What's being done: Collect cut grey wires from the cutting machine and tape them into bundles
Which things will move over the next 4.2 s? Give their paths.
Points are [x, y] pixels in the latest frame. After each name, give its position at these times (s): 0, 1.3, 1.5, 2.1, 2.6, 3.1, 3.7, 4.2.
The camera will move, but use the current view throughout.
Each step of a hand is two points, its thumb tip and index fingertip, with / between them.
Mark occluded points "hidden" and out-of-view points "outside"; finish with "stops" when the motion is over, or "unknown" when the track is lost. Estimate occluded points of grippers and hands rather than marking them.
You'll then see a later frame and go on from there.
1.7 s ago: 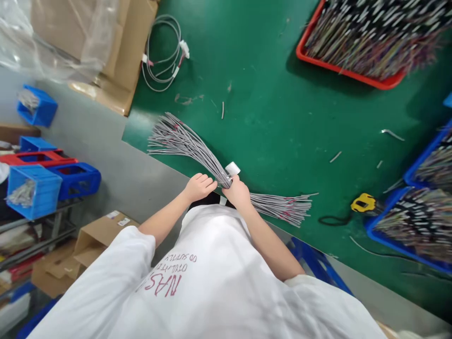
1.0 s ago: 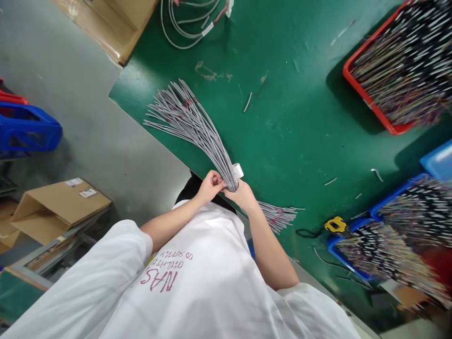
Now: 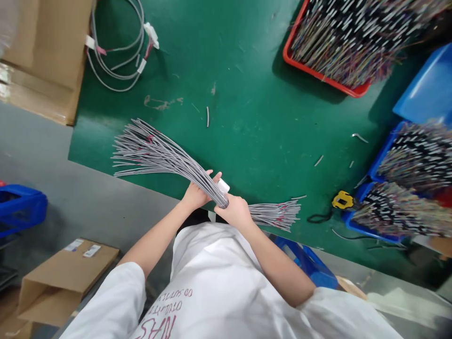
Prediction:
white roll of clear tape: [223, 186] [223, 199] [229, 183] [228, 188] [227, 189] [205, 203] [209, 219] [238, 193]
left hand: [217, 192]/[221, 176] [215, 193]/[227, 198] [225, 175]/[233, 181] [195, 204]/[197, 194] [225, 193]/[235, 188] [213, 207]/[214, 203] [211, 215]/[210, 217] [235, 183]/[238, 187]

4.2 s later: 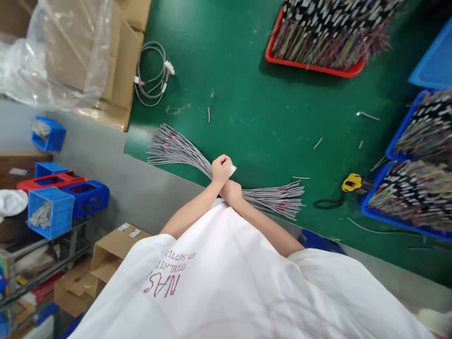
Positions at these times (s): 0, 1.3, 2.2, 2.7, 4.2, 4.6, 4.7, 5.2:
white roll of clear tape: [232, 169] [228, 176] [209, 193] hidden [228, 174] [236, 163] stops
left hand: [228, 161]/[231, 164] [224, 178]/[230, 176] [207, 187]/[207, 189] [214, 192]/[209, 186] [227, 162]/[226, 164] [240, 152]/[239, 158] [234, 154]/[232, 162] [222, 173]/[222, 160]

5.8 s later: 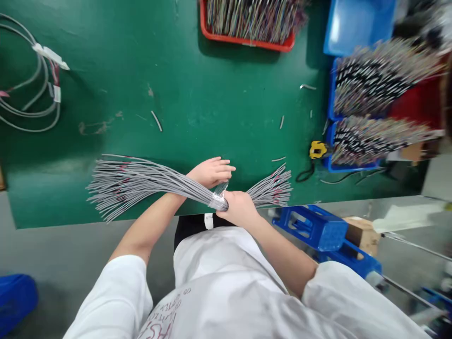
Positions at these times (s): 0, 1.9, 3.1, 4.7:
bundle of grey wires: [226, 203] [222, 208] [229, 200] outside
white roll of clear tape: hidden hidden [213, 214] outside
right hand: [221, 208]/[224, 204] [217, 216]/[218, 208] [222, 206]/[226, 197] outside

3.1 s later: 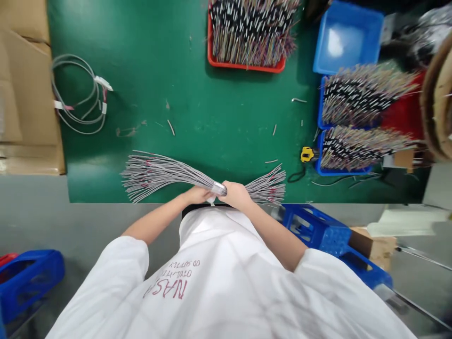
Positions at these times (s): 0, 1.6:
bundle of grey wires: [225, 191] [284, 332]
white roll of clear tape: [210, 199] [319, 254]
left hand: [216, 193]/[218, 195] [276, 315]/[276, 308]
right hand: [219, 195]/[223, 189] outside

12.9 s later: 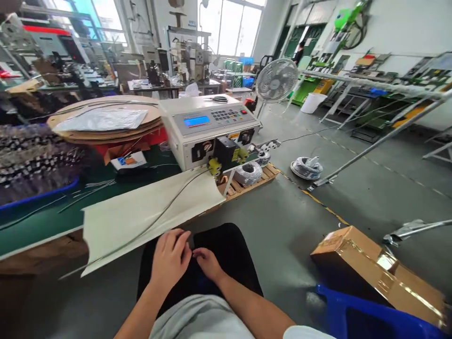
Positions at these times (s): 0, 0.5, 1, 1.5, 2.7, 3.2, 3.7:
single cut grey wire: [145, 231] [161, 216] [172, 207] [150, 223] [214, 255] [211, 252] [204, 266]
right hand: [196, 259]/[191, 254] [212, 250]/[208, 246] [204, 244]/[202, 243] [207, 244]/[204, 242] [231, 231]/[225, 229] [227, 231]/[221, 229] [226, 234]/[220, 232]

